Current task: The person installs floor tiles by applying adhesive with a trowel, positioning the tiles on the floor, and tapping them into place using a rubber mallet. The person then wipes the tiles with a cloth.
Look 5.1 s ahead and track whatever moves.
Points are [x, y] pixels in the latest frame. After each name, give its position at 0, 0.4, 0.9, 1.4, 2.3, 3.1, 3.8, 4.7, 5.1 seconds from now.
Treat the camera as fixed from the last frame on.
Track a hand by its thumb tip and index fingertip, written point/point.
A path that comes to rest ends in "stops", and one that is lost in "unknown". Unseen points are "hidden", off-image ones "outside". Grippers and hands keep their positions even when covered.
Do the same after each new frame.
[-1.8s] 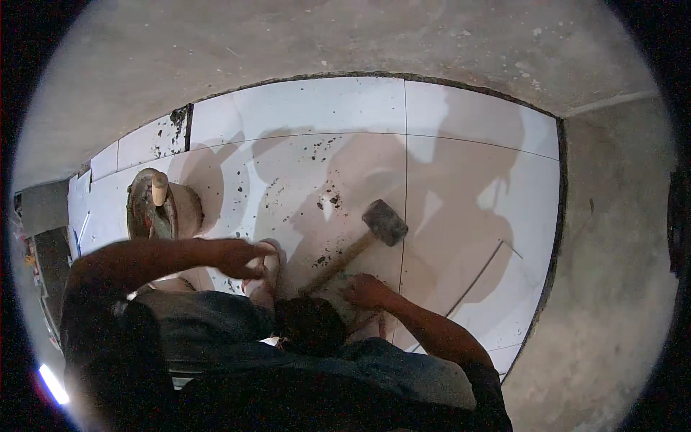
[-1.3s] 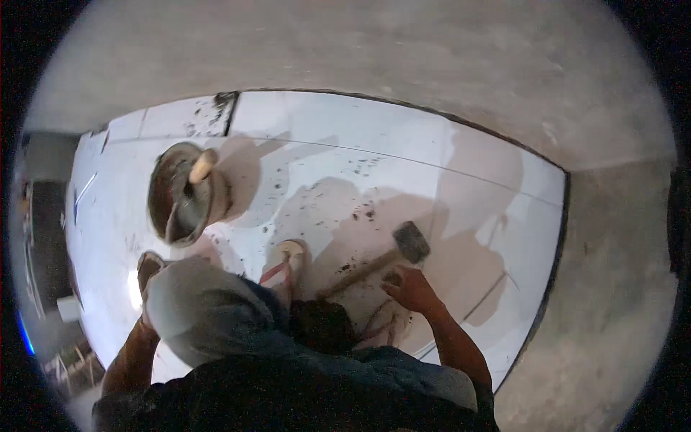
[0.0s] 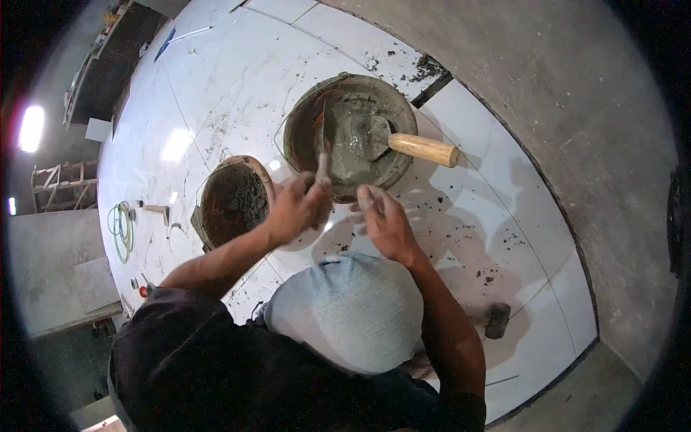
metal putty knife: [324, 151] [360, 190] [413, 246] [445, 257] [559, 286] [562, 282] [561, 279] [503, 367] [511, 377]
left hand: [326, 184]/[324, 189] [339, 237]/[345, 230] [311, 195]/[335, 200] [322, 206]/[335, 214] [452, 167]/[455, 145] [406, 101]/[391, 92] [399, 98]/[385, 93] [541, 279]/[559, 262] [540, 316]/[555, 309]
right hand: [358, 197]/[363, 194] [359, 215]/[370, 190] [414, 267]/[422, 254] [451, 287]/[455, 271] [554, 292]/[551, 290] [558, 288]/[552, 289] [555, 291]/[559, 286] [495, 368]/[489, 366] [504, 374]/[498, 372]

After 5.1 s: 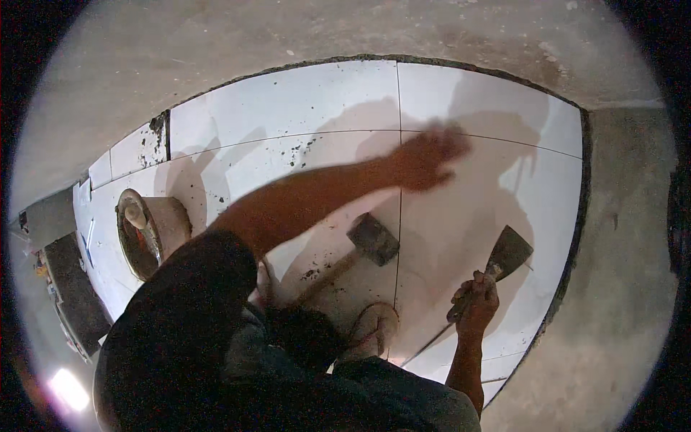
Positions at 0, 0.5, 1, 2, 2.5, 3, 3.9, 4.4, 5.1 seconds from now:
metal putty knife: [496, 267] [486, 263] [384, 264] [244, 260] [124, 254] [153, 337] [159, 365] hidden hidden
dark wiping cloth: [304, 337] [304, 337] [304, 337] [304, 337] [304, 337] [304, 337] [304, 337] [293, 343] [229, 319]
bucket of wet mortar with trowel: [149, 230] [149, 230] [149, 230] [149, 230] [149, 230] [154, 231] [116, 275] stops
bucket of crumbly cement mix: [162, 315] [162, 315] [162, 315] [162, 315] [162, 315] [162, 315] [159, 331] [150, 326] [140, 330]
left hand: [451, 170]/[465, 141] [320, 102]/[316, 73] [266, 217]/[254, 185] [257, 298]/[262, 273] [130, 272]/[130, 269] [156, 335]/[164, 338] [162, 355]/[167, 359] [158, 348]/[160, 352] [230, 293]/[220, 257]
right hand: [477, 273]/[472, 274] [471, 272]/[466, 270] [389, 296]/[392, 284] [255, 299]/[266, 287] [268, 273]/[282, 256] [147, 231]/[164, 210] [143, 292]/[147, 270] [308, 342]/[303, 325] [214, 269]/[230, 262]

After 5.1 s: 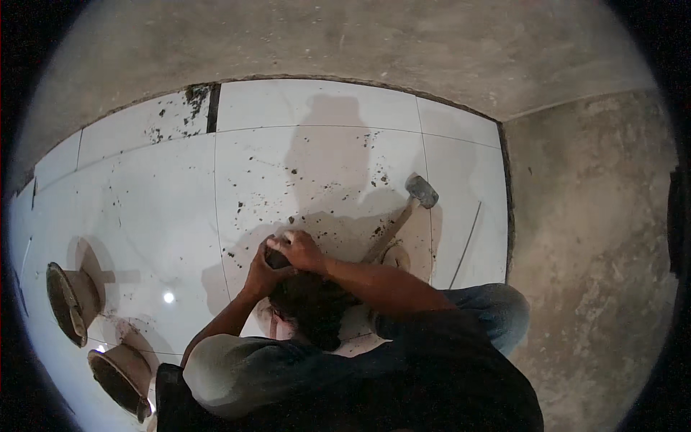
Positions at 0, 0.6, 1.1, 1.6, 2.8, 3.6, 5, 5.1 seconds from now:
rubber mallet with wooden handle: [412, 206] [412, 206] [469, 220] [469, 217] [466, 227] stops
dark wiping cloth: [308, 297] [385, 255] [425, 204] [409, 202] [142, 166] [319, 282] [169, 184] [192, 224]
left hand: [295, 273]/[275, 238] [365, 250]/[367, 240] [456, 218]/[460, 221] [445, 194]/[441, 187] [153, 202]/[175, 198] [184, 194]/[176, 174] [137, 171]/[140, 160] [155, 179]/[165, 168]
right hand: [274, 248]/[285, 243] [399, 243]/[401, 230] [437, 245]/[445, 235] [419, 220]/[438, 208] [195, 187]/[245, 163] [325, 283]/[346, 279] [203, 206]/[203, 182] [231, 244]/[232, 217]

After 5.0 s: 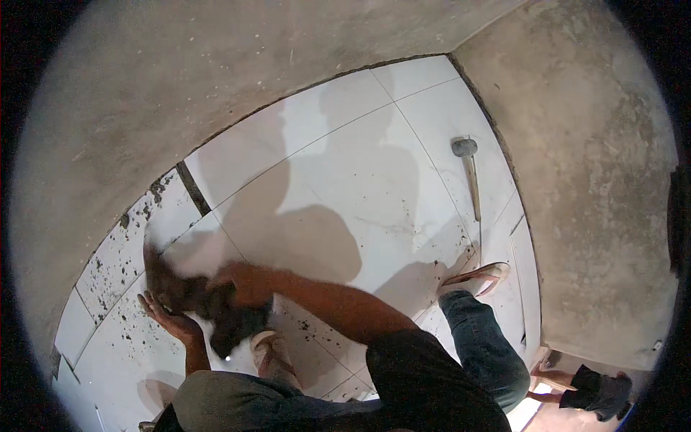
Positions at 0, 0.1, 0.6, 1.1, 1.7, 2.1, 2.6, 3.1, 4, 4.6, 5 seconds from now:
rubber mallet with wooden handle: [469, 164] [469, 164] [469, 164] [469, 164] [469, 164] [465, 160] [438, 184] [407, 219] [396, 251] stops
dark wiping cloth: [211, 300] [264, 317] [346, 302] [219, 356] [216, 371] stops
long narrow tile strip: hidden hidden hidden [483, 207] [483, 207] [483, 207] [483, 207] [483, 207] [483, 207] [483, 207] [479, 191]
left hand: [162, 303]/[154, 288] [188, 301]/[185, 281] [198, 295]/[205, 281] [209, 327]/[203, 314] [181, 345]/[175, 346] [282, 137]/[277, 117] [284, 125]/[278, 107] [284, 120]/[275, 104] [328, 264]/[327, 234] [371, 323]/[364, 333] [341, 175]/[338, 166]
right hand: [245, 289]/[228, 268] [294, 304]/[277, 281] [324, 313]/[337, 298] [237, 342]/[222, 323] [488, 215]/[495, 215] [467, 187]/[476, 188] [444, 209]/[448, 207] [423, 234]/[429, 226] [490, 311]/[493, 317] [474, 239]/[492, 230] [484, 232]/[490, 224]

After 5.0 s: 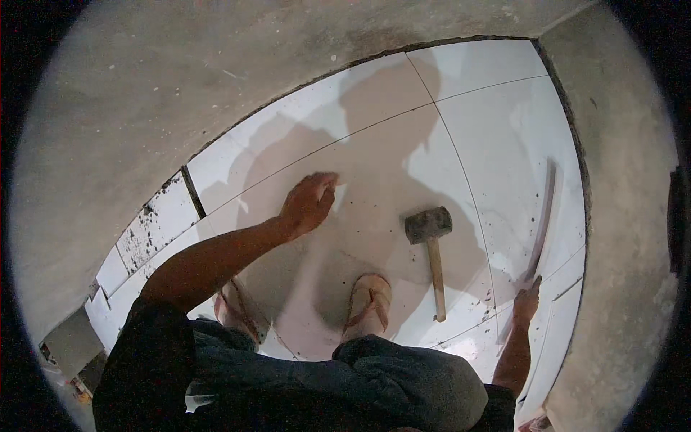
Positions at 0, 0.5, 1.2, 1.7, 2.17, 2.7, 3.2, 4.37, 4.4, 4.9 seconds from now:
long narrow tile strip: [541, 240] [529, 211] [463, 158] [466, 156] [425, 177] [369, 200] [280, 215] [285, 240] [281, 237] [260, 227]
left hand: [339, 194]/[343, 181] [446, 248]/[452, 212] [321, 157]/[307, 128] [271, 160]/[254, 136] [296, 234]/[293, 202] [226, 284]/[238, 272] [220, 239]/[215, 216] [226, 229]/[225, 204] stops
right hand: [526, 291]/[538, 283] [528, 269]/[531, 267] [486, 213]/[492, 222] [483, 195]/[492, 200] [441, 206]/[455, 201] [381, 232]/[401, 227] [300, 258]/[320, 258] [308, 295]/[321, 295] [305, 293]/[318, 290] [283, 269]/[297, 265]

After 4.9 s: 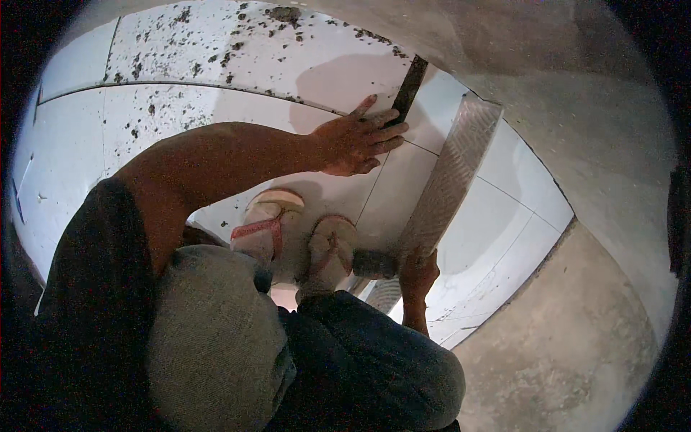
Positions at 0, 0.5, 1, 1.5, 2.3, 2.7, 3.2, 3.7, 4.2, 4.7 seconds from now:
long narrow tile strip: [438, 207] [438, 203] [451, 229] [449, 296] [451, 296] [459, 295] [486, 295] stops
left hand: [377, 164]/[402, 140] [377, 163]/[402, 139] [360, 169]/[387, 147] [317, 195]/[349, 182] [367, 151]/[378, 116] [367, 157]/[388, 129] [393, 191]/[418, 172] [347, 156]/[367, 120] [336, 183]/[358, 158] [333, 195]/[354, 181]
right hand: [415, 246]/[422, 246] [414, 244]/[423, 243] [425, 254]/[428, 253] [431, 300]/[423, 306] [433, 298]/[425, 304] [435, 296]/[431, 303] [493, 188]/[509, 196] [526, 196]/[529, 211] [374, 194]/[400, 171] [453, 161]/[477, 164]

